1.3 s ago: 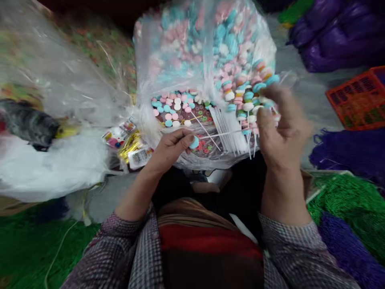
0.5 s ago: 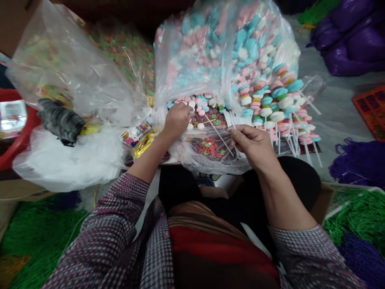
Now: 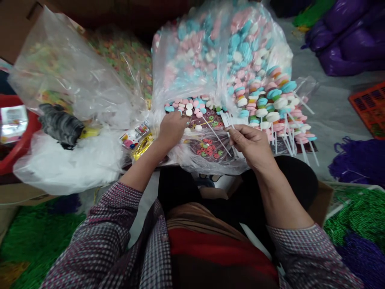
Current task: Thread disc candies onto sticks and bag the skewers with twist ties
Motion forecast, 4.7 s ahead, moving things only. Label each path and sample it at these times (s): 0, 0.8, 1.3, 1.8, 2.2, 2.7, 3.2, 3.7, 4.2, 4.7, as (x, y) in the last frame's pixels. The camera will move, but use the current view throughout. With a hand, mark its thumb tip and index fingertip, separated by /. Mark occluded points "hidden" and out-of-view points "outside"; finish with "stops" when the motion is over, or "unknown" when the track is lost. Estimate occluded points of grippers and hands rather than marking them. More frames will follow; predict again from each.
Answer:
white lollipop stick: (232, 123) (219, 135) (241, 127) (230, 126) (213, 140) (214, 145) (211, 142) (239, 122) (267, 107) (241, 122)
blue disc candy: hidden hidden hidden hidden hidden hidden hidden (238, 117) (265, 107) (240, 119)
pink disc candy: hidden hidden (220, 135) (204, 127) (203, 125) (206, 130) (200, 130) (239, 122) (266, 112) (241, 123)
left hand: (184, 122)/(185, 124) (219, 126)/(215, 126) (219, 127)/(225, 136) (204, 124)/(207, 126) (202, 125)/(206, 122) (206, 135)/(209, 126) (202, 134)/(205, 126) (190, 122)/(195, 120) (190, 121)/(191, 125) (204, 117)/(203, 119)
right hand: (226, 129)/(223, 131) (214, 138)/(210, 136) (222, 128)/(228, 137) (221, 137)/(211, 135) (211, 146)/(204, 149) (212, 150)/(219, 162) (209, 145)/(216, 158) (232, 124)/(230, 134) (261, 113)/(254, 125) (236, 125)/(232, 135)

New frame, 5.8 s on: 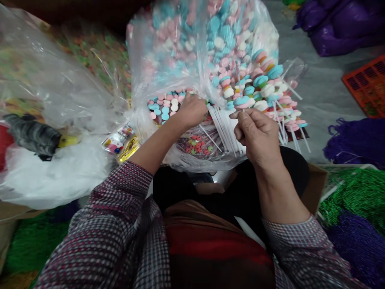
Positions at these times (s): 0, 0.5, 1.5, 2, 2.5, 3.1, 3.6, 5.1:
white lollipop stick: (244, 108) (227, 117) (219, 122) (245, 106) (235, 110) (217, 122) (216, 126) (225, 119)
blue disc candy: (242, 101) (225, 112) (217, 117) (245, 100) (235, 104) (214, 118) (213, 122) (224, 114)
pink disc candy: (244, 106) (227, 116) (219, 121) (245, 106) (236, 109) (216, 122) (215, 125) (225, 119)
green gummy ring: hidden hidden (204, 98) (245, 96) (234, 99) (212, 115) (212, 118) (223, 109)
left hand: (201, 116)/(202, 118) (201, 105)/(201, 103) (200, 97)/(201, 97) (194, 99)/(200, 99) (192, 106)/(193, 108) (198, 96)/(197, 99) (200, 92)/(200, 100) (164, 117)/(165, 116)
right hand: (238, 108)/(230, 120) (221, 118)/(221, 131) (218, 125)/(216, 134) (237, 107)/(231, 116) (230, 110)/(225, 123) (213, 125)/(217, 140) (211, 128)/(213, 139) (219, 121)/(216, 130)

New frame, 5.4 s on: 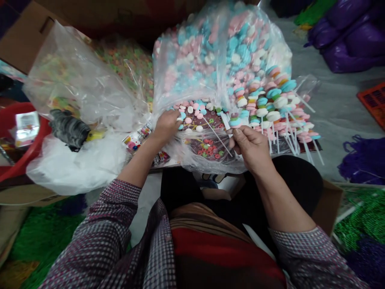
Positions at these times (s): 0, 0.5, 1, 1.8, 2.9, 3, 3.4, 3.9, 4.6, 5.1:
white lollipop stick: (236, 126) (241, 132) (240, 127) (220, 138) (230, 131) (247, 120) (260, 112) (245, 120) (231, 122) (244, 112)
blue disc candy: (235, 122) (238, 125) (237, 120) (218, 135) (228, 128) (246, 117) (260, 111) (245, 119) (232, 123) (244, 118)
pink disc candy: (240, 126) (239, 128) (238, 124) (220, 137) (244, 122) (247, 121) (261, 116) (246, 123) (234, 126) (246, 122)
green gummy ring: (235, 117) (236, 121) (235, 117) (216, 132) (242, 114) (245, 112) (260, 106) (243, 115) (230, 120) (243, 113)
blue and white disc candy pair: hidden (225, 135) (227, 135) (200, 116) (223, 121) (242, 105) (259, 97) (240, 110) (227, 114) (241, 106)
red gummy ring: hidden hidden hidden hidden hidden hidden hidden hidden (222, 102) (240, 100)
left hand: (179, 120)/(181, 118) (230, 130)/(226, 133) (225, 130)/(229, 134) (200, 115)/(202, 116) (216, 133)/(224, 119) (207, 124)/(213, 110) (216, 120)/(215, 125) (221, 112)/(221, 114) (222, 94)/(223, 103) (209, 115)/(210, 120)
right hand: (233, 128)/(230, 139) (227, 135)/(226, 132) (225, 129)/(235, 137) (220, 143)/(227, 155) (228, 130)/(232, 142) (240, 122)/(239, 132) (254, 117)/(248, 126) (242, 123)/(239, 135) (232, 129)/(228, 136) (241, 121)/(237, 130)

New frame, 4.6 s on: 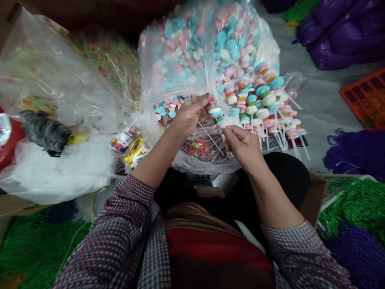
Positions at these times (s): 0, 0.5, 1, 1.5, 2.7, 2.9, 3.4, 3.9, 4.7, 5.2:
white lollipop stick: (220, 121) (232, 111) (220, 118) (222, 127) (219, 119) (217, 118) (223, 117) (227, 113) (204, 130) (204, 131)
blue disc candy: (221, 122) (233, 117) (223, 122) (222, 126) (221, 122) (219, 122) (225, 122) (228, 119) (208, 133) (208, 134)
pink disc candy: (223, 125) (234, 121) (224, 125) hidden (223, 126) (221, 126) (226, 126) (229, 123) (210, 136) (210, 137)
green gummy ring: (220, 119) (232, 112) (221, 119) hidden (220, 118) (218, 119) (223, 118) (227, 114) hidden hidden
blue and white disc candy pair: (216, 112) (230, 104) (217, 112) (219, 118) (217, 112) (215, 112) (221, 109) (224, 106) (200, 126) (200, 127)
red gummy ring: (211, 100) (228, 99) (215, 107) (217, 114) (216, 107) (214, 107) (221, 104) (224, 100) hidden hidden
green gummy ring: hidden hidden (206, 95) (216, 112) (214, 104) (213, 104) (220, 100) (222, 96) hidden hidden
pink and blue disc candy pair: hidden hidden hidden hidden (178, 119) (199, 125) (215, 132) (205, 124) (190, 112) (191, 114)
left hand: (211, 92)/(212, 101) (200, 113)/(201, 118) (204, 98)/(204, 97) (211, 114)/(217, 114) (180, 120)/(181, 120) (199, 126)/(200, 125) (216, 122)/(219, 124) (210, 123)/(208, 116) (187, 110)/(186, 100) (193, 117)/(193, 109)
right hand: (222, 128)/(218, 135) (230, 120)/(226, 129) (222, 126)/(223, 139) (217, 129)/(219, 140) (217, 128)/(220, 139) (211, 129)/(216, 140) (216, 129)/(219, 133) (224, 124)/(223, 136) (209, 138)/(208, 146) (208, 137)/(209, 149)

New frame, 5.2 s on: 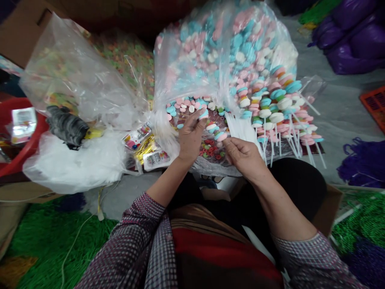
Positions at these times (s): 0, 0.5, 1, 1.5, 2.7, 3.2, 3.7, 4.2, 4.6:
white lollipop stick: (216, 132) (210, 125) (209, 125) hidden hidden hidden hidden hidden hidden
white lollipop stick: (228, 146) (228, 146) (228, 146) (228, 146) (194, 141) (237, 126) (227, 122) (238, 121) (237, 121)
pink disc candy: (222, 138) (217, 134) (215, 135) hidden hidden hidden hidden hidden hidden
pink disc candy pair: hidden hidden hidden hidden hidden hidden (200, 114) (223, 130) (221, 131)
left hand: (206, 117)/(206, 110) (203, 113)/(202, 105) (205, 116)/(204, 105) (193, 122)/(189, 113) (182, 113)/(204, 125) (199, 113)/(200, 114) (202, 117)/(202, 118) (223, 130)/(218, 125) (219, 131)/(220, 126)
right hand: (220, 138)/(219, 150) (216, 138)/(211, 143) (218, 136)/(216, 146) unknown

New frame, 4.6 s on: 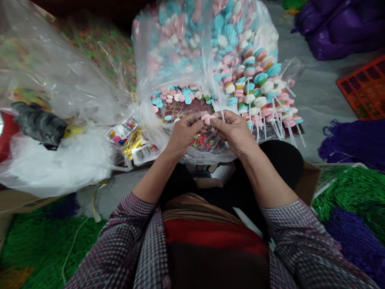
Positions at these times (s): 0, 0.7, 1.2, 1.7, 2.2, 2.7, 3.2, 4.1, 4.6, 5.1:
white lollipop stick: (221, 107) (211, 112) (199, 122) (205, 124) (229, 101) (223, 104) (230, 98) (227, 100) (231, 98) (226, 98)
pink disc candy pair: (208, 119) (191, 109) (190, 108) (198, 116) (228, 103) (224, 106) (230, 102) (228, 104) (231, 102) (228, 104)
left hand: (205, 120)/(207, 114) (191, 108)/(194, 109) (188, 107)/(190, 105) (197, 116)/(199, 109) (187, 110)/(193, 109) (178, 129)/(177, 129) (197, 122)/(197, 123) (186, 127)/(185, 127) (206, 116)/(206, 119) (202, 110)/(204, 108)
right hand: (208, 117)/(214, 120) (210, 122)/(205, 127) (204, 133)/(197, 136) (205, 131)/(207, 141) (221, 107)/(222, 119) (219, 110)/(219, 121) (226, 104)/(223, 117) (223, 107)/(221, 120) (226, 106)/(223, 118) (224, 108)/(220, 120)

